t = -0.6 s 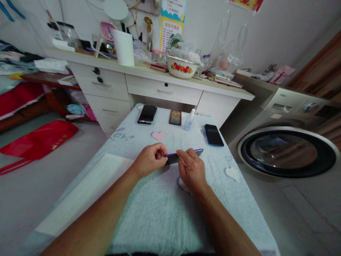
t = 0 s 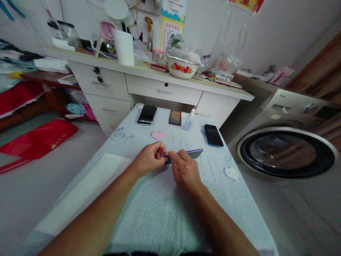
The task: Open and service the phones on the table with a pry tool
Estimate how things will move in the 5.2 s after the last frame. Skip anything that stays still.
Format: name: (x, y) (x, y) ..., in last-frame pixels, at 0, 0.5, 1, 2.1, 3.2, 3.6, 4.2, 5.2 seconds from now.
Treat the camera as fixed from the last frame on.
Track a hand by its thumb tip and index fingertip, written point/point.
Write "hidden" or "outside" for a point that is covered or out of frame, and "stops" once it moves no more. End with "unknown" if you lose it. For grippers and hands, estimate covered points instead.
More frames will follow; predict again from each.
left hand: (167, 159)/(165, 155) (167, 159)/(165, 157) (166, 159)/(165, 156) (166, 159)/(166, 154) (167, 160)/(166, 158) (167, 159)/(166, 157) (165, 156)/(164, 154) (164, 153)/(162, 151)
right hand: (173, 161)/(168, 158) (177, 160)/(171, 156) (172, 162)/(165, 156) (172, 162)/(167, 159) (196, 156)/(190, 149) (200, 153)/(195, 147) (202, 151)/(197, 146) (198, 153)/(192, 152)

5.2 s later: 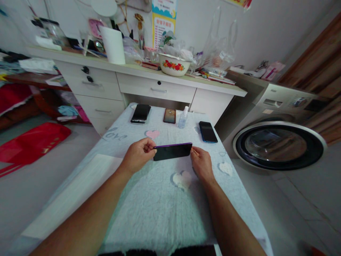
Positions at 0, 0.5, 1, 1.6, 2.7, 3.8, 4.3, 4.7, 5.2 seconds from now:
thin orange pry tool: (192, 157) (193, 159) (192, 160) (191, 161) (192, 160) (192, 160) (192, 157) (194, 149) (192, 149)

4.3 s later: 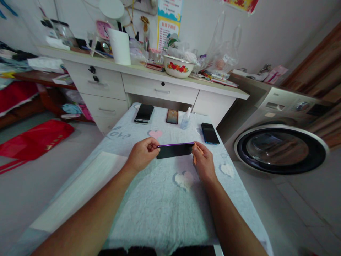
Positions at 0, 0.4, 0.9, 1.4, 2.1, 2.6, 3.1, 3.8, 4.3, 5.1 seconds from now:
thin orange pry tool: (194, 158) (196, 150) (195, 150) (183, 152) (188, 152) (180, 154) (181, 154) (186, 152) (189, 152) (189, 151)
right hand: (194, 147)/(192, 142) (193, 148)/(193, 141) (193, 148)/(191, 142) (182, 150)/(179, 145) (187, 149)/(183, 143) (179, 153)/(174, 145) (180, 153)/(175, 145) (185, 151)/(179, 144) (188, 149)/(183, 143) (187, 149)/(183, 143)

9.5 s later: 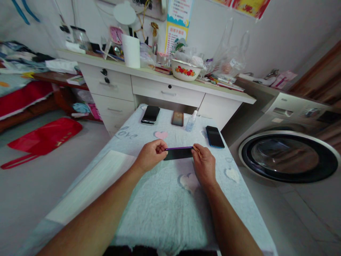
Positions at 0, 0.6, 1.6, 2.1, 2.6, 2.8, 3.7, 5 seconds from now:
thin orange pry tool: (197, 153) (199, 153) (200, 158) (200, 161) stops
right hand: (194, 150)/(193, 145) (197, 150)/(193, 145) (201, 147)/(199, 144) (200, 148)/(196, 150) (201, 148)/(197, 146) (200, 148)/(197, 146) (200, 148)/(197, 146) (199, 149)/(196, 153)

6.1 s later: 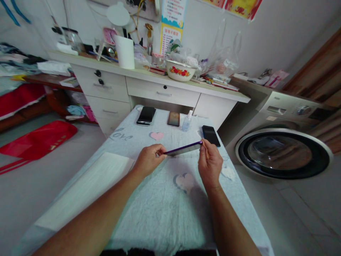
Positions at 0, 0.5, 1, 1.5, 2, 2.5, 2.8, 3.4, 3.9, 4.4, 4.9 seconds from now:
purple-edged smartphone: (182, 149) (180, 151) (177, 152) stops
thin orange pry tool: (206, 151) (199, 153) (189, 155) (184, 157) (195, 156) (188, 161) (182, 161) (196, 157) (186, 162) (186, 162) (193, 158)
left hand: (165, 156)/(166, 156) (165, 159)/(165, 160) (173, 158)/(172, 155) (172, 154)/(173, 153) stops
right hand: (203, 148)/(200, 140) (196, 150)/(192, 141) (187, 155)/(183, 142) (182, 158)/(178, 145) (192, 153)/(190, 144) (184, 159)/(181, 149) (181, 162)/(176, 152) (193, 153)/(189, 146) (182, 160)/(180, 150) (182, 160)/(179, 150) (189, 155)/(186, 148)

